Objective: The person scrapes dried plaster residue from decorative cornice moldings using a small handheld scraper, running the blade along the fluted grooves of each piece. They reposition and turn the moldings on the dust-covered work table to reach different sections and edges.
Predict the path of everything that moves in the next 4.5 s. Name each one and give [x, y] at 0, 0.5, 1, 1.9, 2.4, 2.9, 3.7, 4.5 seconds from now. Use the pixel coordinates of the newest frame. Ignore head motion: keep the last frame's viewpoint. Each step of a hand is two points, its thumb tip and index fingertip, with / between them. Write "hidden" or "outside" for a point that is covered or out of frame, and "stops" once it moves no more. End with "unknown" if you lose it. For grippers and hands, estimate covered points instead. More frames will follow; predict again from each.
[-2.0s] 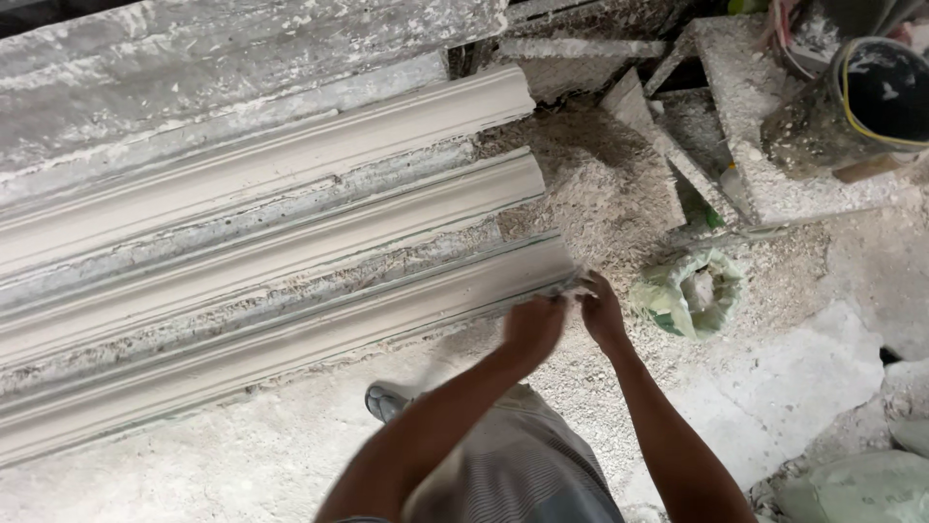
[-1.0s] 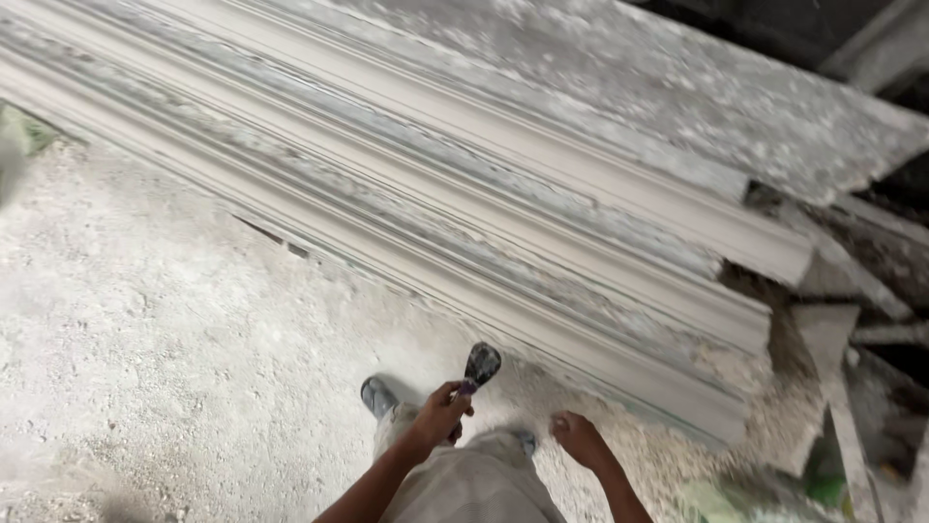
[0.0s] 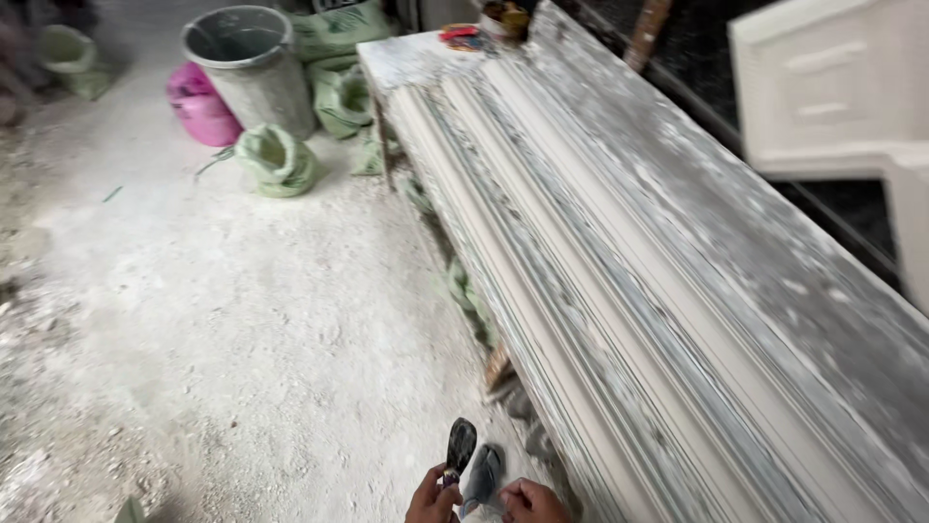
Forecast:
small scraper with purple handle: [456, 459] [400, 336] [382, 243] [515, 176] [506, 150] [496, 142] [493, 126] [502, 155]
left hand: [459, 481]/[454, 456] [406, 339]/[402, 340] [384, 246]/[383, 249] [488, 165]/[503, 148] [492, 154]/[490, 155] [486, 147]/[484, 147] [487, 123]/[494, 129] [495, 160]/[500, 164]
right hand: [493, 486]/[490, 487] [460, 321]/[459, 329] [405, 251]/[402, 254] [508, 180]/[516, 174] [502, 144]/[504, 143] [494, 133]/[497, 134] [458, 142]/[479, 132] [533, 272]/[555, 275]

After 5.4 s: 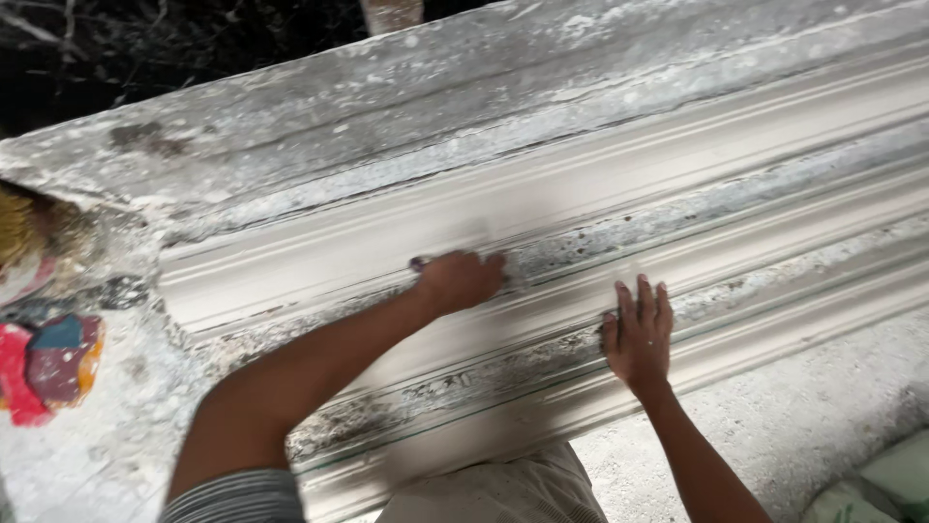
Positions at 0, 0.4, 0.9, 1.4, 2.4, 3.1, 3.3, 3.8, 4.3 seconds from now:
small scraper with purple handle: [462, 273] [462, 271] [618, 214] [695, 194] [707, 181] [677, 195] [707, 183] [729, 183] [767, 183]
left hand: [485, 285]/[494, 264] [486, 281]/[485, 272] [646, 231]/[636, 223] [725, 196]/[719, 179] [720, 196]/[711, 182] [687, 214]/[693, 196] [709, 198]/[720, 187] [745, 205]/[735, 186] [779, 195]/[776, 178]
right hand: [611, 314]/[622, 283] [602, 321]/[613, 288] [685, 310]/[689, 277] [818, 250]/[839, 223] outside outside outside stops

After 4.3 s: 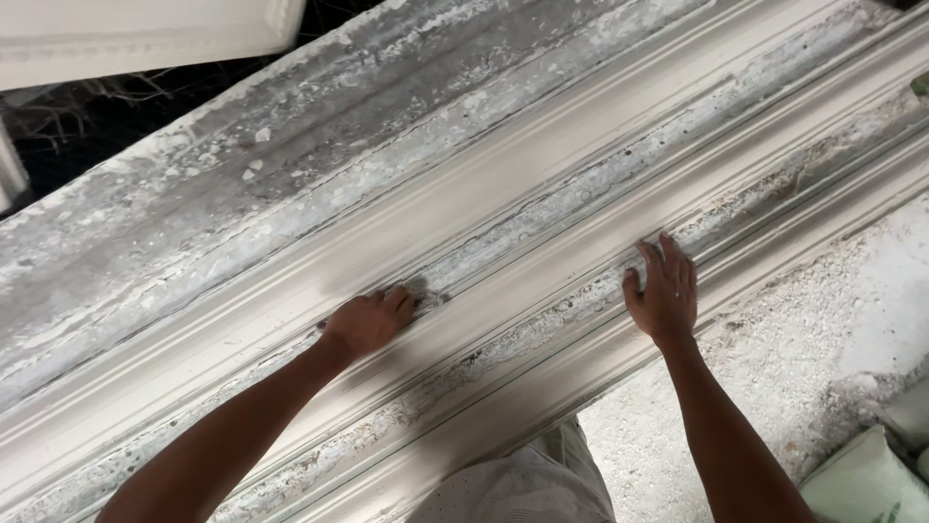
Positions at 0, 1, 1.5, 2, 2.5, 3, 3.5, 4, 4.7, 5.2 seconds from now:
small scraper with purple handle: [389, 308] [525, 214] [602, 163] [550, 202] [571, 189] [683, 121] [708, 112] [783, 71] [816, 50] [684, 209]
left hand: [403, 318]/[405, 297] [542, 227]/[541, 224] [616, 175]/[614, 173] [568, 219]/[570, 201] [578, 202]/[591, 185] [702, 131]/[695, 130] [725, 119]/[716, 119] [814, 62]/[802, 58] [848, 33]/[836, 26] [692, 216]/[682, 232]
right hand: [634, 272]/[644, 245] [631, 272]/[639, 244] [651, 270]/[647, 249] [823, 142]/[851, 108] [816, 143]/[846, 108] [814, 142]/[837, 112] [810, 148]/[839, 116] [807, 148]/[839, 117] [809, 146]/[840, 114] [807, 138]/[841, 103]

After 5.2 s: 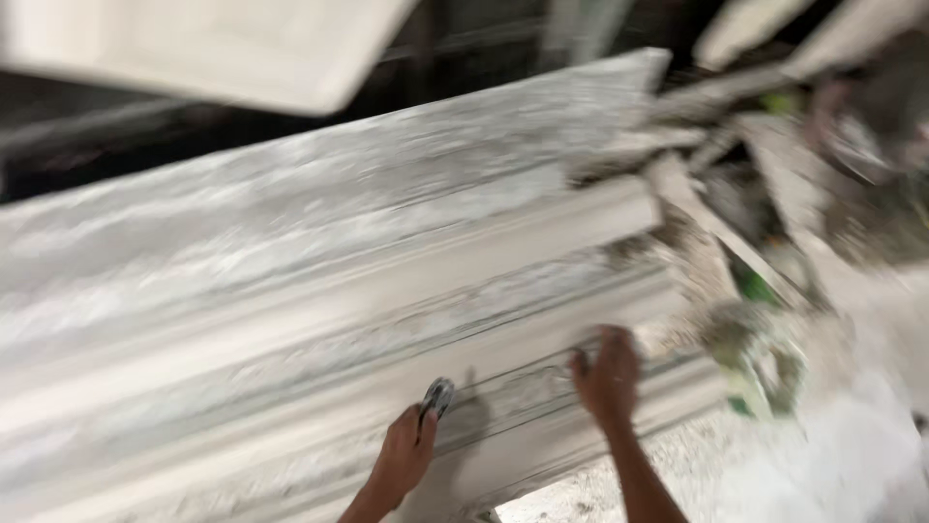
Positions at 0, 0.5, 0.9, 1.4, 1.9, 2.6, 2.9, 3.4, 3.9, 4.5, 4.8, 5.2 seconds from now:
small scraper with purple handle: [433, 405] outside outside outside outside outside outside outside outside outside outside outside
left hand: [433, 415]/[427, 428] outside outside outside outside outside outside outside outside outside outside outside
right hand: [578, 354]/[607, 329] [375, 418]/[369, 399] outside outside outside outside outside stops

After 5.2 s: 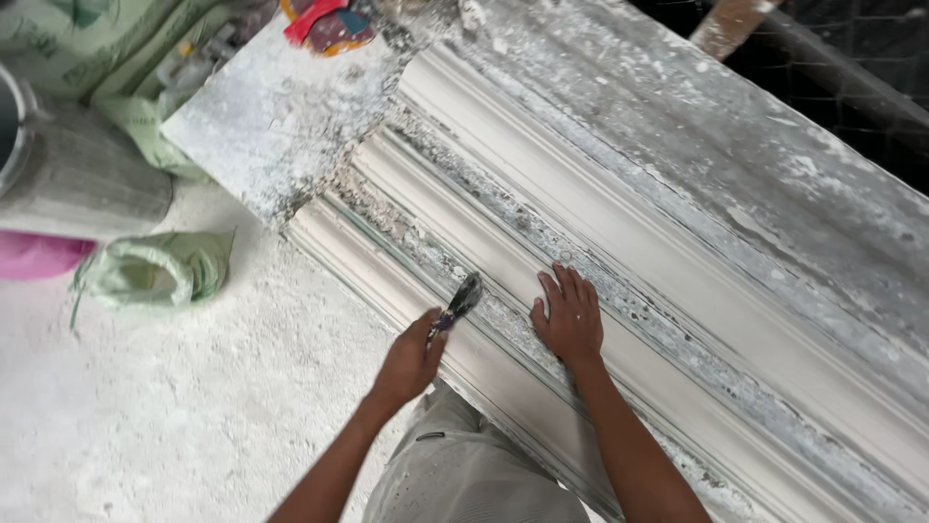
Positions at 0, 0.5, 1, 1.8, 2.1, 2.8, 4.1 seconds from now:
small scraper with purple handle: [456, 307] [439, 261] [481, 296] [598, 390] [746, 508] outside outside
left hand: [444, 332]/[440, 306] [411, 279]/[438, 272] [456, 309]/[477, 303] [561, 404]/[578, 398] [709, 520]/[730, 508] outside outside
right hand: [540, 299]/[545, 272] [637, 487]/[669, 477] [609, 491]/[674, 497] [594, 477]/[669, 521] [615, 520]/[643, 520] outside outside

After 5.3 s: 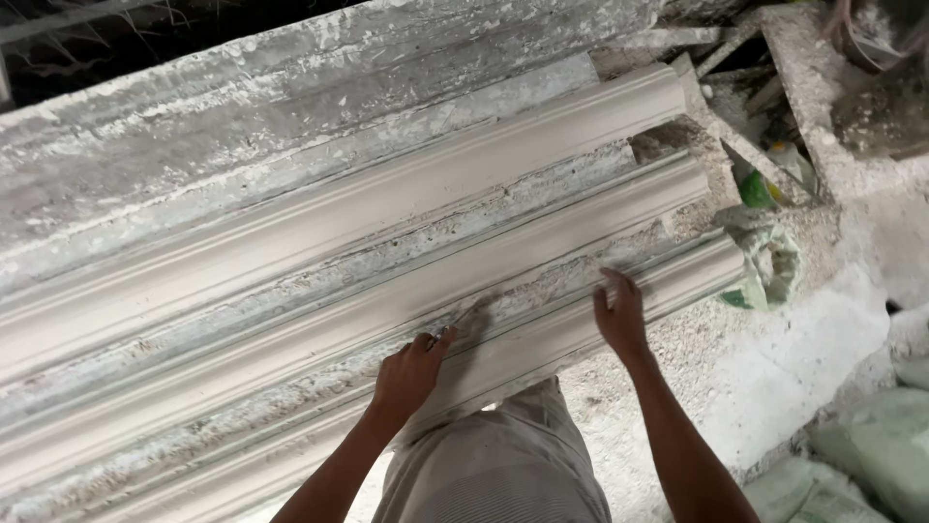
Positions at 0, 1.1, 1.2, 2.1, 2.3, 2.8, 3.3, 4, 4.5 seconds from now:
small scraper with purple handle: [451, 327] [450, 339] [429, 352] [544, 287] [532, 291] [621, 242] [637, 246] [394, 325] [424, 321]
left hand: [428, 356]/[445, 328] [453, 370]/[448, 344] [430, 382]/[431, 354] [532, 299]/[541, 282] [531, 301]/[527, 292] [612, 253]/[611, 240] [629, 264]/[633, 245] [389, 357]/[393, 341] [419, 346]/[426, 329]
right hand: [598, 287]/[603, 267] [649, 149]/[665, 166] [662, 155]/[683, 155] [638, 270]/[678, 246] [639, 268]/[679, 246] [629, 271]/[665, 244] [674, 236]/[690, 209] [665, 244]/[673, 221] [642, 255]/[651, 229]

